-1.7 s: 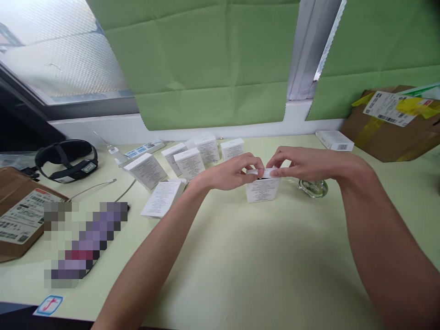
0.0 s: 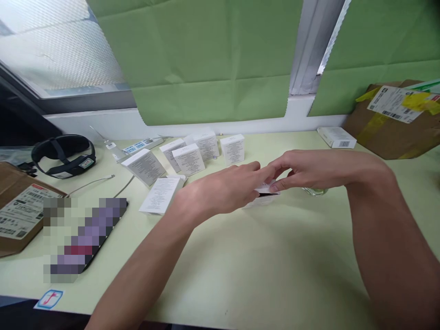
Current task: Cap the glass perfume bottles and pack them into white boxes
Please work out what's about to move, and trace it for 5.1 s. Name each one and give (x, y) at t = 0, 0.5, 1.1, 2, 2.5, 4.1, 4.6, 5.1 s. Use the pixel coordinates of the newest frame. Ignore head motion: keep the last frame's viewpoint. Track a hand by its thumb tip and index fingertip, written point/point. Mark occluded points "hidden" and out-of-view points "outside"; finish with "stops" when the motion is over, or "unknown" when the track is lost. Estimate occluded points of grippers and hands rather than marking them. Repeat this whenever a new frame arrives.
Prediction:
white printed box: (263, 198) (261, 197) (258, 197) (256, 195) (255, 195) (255, 193) (218, 166) (210, 165)
left hand: (260, 195)/(273, 183) (252, 194)/(268, 185) (250, 192)/(262, 186) (250, 187)/(261, 182) (252, 188)/(262, 186) (264, 189)/(261, 176) (215, 159)/(221, 153) (208, 156)/(213, 149)
right hand: (273, 193)/(262, 195) (274, 191)/(262, 191) (268, 187)/(261, 188) (269, 186)/(260, 182) (267, 184)/(258, 182) (345, 112)/(337, 113) (345, 136)/(354, 130) unknown

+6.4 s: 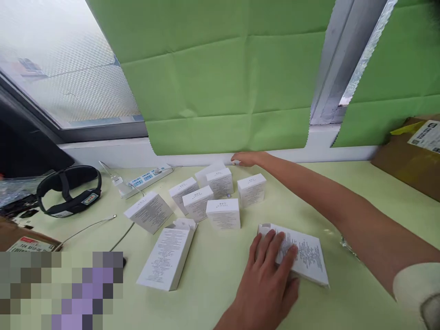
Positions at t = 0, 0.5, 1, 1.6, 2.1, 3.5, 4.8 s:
white box with flower picture: (294, 253) (295, 253) (295, 254) (295, 254) (301, 259) (306, 251) (295, 258)
small gold cap: hidden hidden (228, 165) (298, 198) (339, 244) stops
left hand: (295, 281)/(297, 251) (293, 280)/(297, 250) (297, 284)/(297, 251) (295, 276)/(295, 242) (296, 277)/(291, 238) (281, 260)/(280, 257) (286, 254)/(271, 229)
right hand: (237, 168)/(234, 164) (234, 171)/(232, 166) (233, 171)/(230, 166) (301, 199)/(290, 198) outside/(434, 203) (357, 281)/(328, 246) (334, 302)/(308, 244)

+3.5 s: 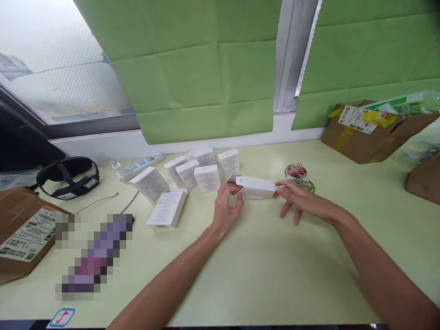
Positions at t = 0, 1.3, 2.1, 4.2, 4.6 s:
white box with flower picture: (256, 188) (252, 196) (254, 190) (256, 194) (256, 194)
left hand: (242, 195)/(241, 193) (244, 191)/(239, 183) (257, 206)/(252, 185) unknown
right hand: (279, 194)/(273, 188) (269, 210)/(261, 188) (268, 207)/(261, 188) (266, 206)/(261, 204) (266, 205)/(261, 204)

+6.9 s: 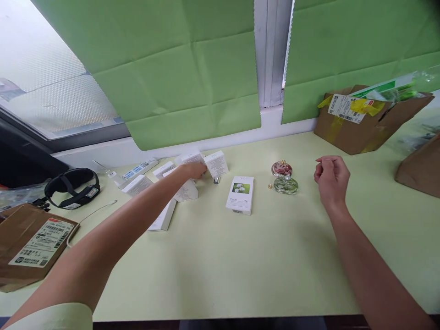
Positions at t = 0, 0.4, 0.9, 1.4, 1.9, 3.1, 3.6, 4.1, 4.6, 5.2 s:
clear greenish glass perfume bottle: (286, 185) (286, 185) (284, 190) (259, 205) (258, 207) (261, 214) (257, 221) (257, 221) (257, 221) (262, 217)
silver spray pump with tube: hidden hidden (210, 179) (257, 198) (261, 199) (281, 198) (259, 200) (257, 202) stops
left hand: (207, 179)/(206, 175) (205, 181)/(204, 177) (212, 184)/(211, 181) (254, 200)/(256, 197) (257, 207)/(258, 189) (270, 228)/(262, 204) (257, 205)/(255, 193) (256, 206)/(259, 197) (252, 205)/(259, 197) (258, 207)/(262, 201)
right hand: (325, 157)/(319, 164) (303, 170)/(303, 177) (286, 196)/(284, 188) (269, 197)/(264, 190) (263, 204)/(260, 199) (281, 197)/(276, 196) (263, 204)/(258, 199) (260, 206)/(261, 204) (261, 211)/(263, 202) (267, 226)/(263, 205)

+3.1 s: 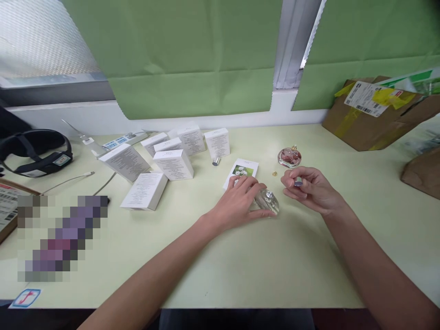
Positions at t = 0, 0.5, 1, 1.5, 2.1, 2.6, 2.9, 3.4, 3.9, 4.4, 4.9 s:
clear greenish glass perfume bottle: (267, 201) (266, 207) (266, 207) (266, 207) (266, 204) (257, 196) (255, 193) (254, 192) (254, 191) (254, 189) (266, 185)
silver spray pump with tube: (298, 182) (270, 183) (268, 185) (265, 188) (266, 188) (262, 185) (257, 182) (255, 182) (255, 182) (254, 184) (268, 179)
left hand: (275, 216)/(267, 191) (269, 188)/(266, 175) (268, 189)/(270, 180) (263, 187)/(271, 180) (268, 191)/(273, 185) (263, 189)/(265, 183) (258, 186)/(258, 181) (256, 185)/(255, 180) (256, 186)/(256, 180) (258, 193)/(256, 178) (241, 184)/(248, 173)
right hand: (299, 182)/(291, 180) (274, 188)/(268, 183) (270, 190)/(273, 188) (271, 195)/(276, 185) (273, 213)/(268, 191) (262, 202)/(259, 176) (260, 200)/(256, 177) (260, 198)/(253, 180) (260, 198)/(253, 182) (260, 196)/(253, 183) (273, 189)/(268, 175)

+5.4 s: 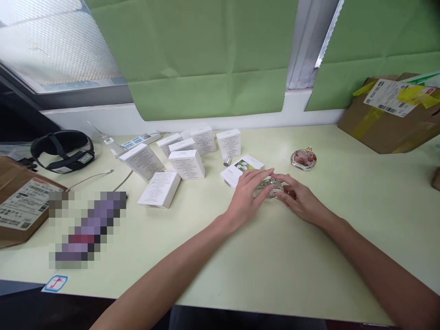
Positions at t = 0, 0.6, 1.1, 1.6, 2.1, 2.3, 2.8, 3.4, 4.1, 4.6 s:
silver bottle cap: (227, 161) (227, 161) (227, 161) (227, 161) (227, 161) (228, 160) (232, 155) (271, 179) (268, 187) (267, 187)
left hand: (273, 188)/(277, 173) (273, 191)/(275, 176) (272, 190)/(274, 177) (267, 188)/(267, 170) (245, 184)/(248, 168) (235, 164)/(236, 164) (235, 157)/(236, 153) (277, 181)/(279, 176) (271, 176)/(278, 177) (273, 181)/(278, 183)
right hand: (277, 195)/(271, 177) (274, 195)/(267, 179) (275, 194)/(267, 180) (278, 193)/(271, 178) (276, 196)/(278, 169) (276, 196)/(277, 169) (272, 201)/(272, 173) (274, 202)/(278, 169) (272, 204)/(265, 181) (271, 204)/(267, 180)

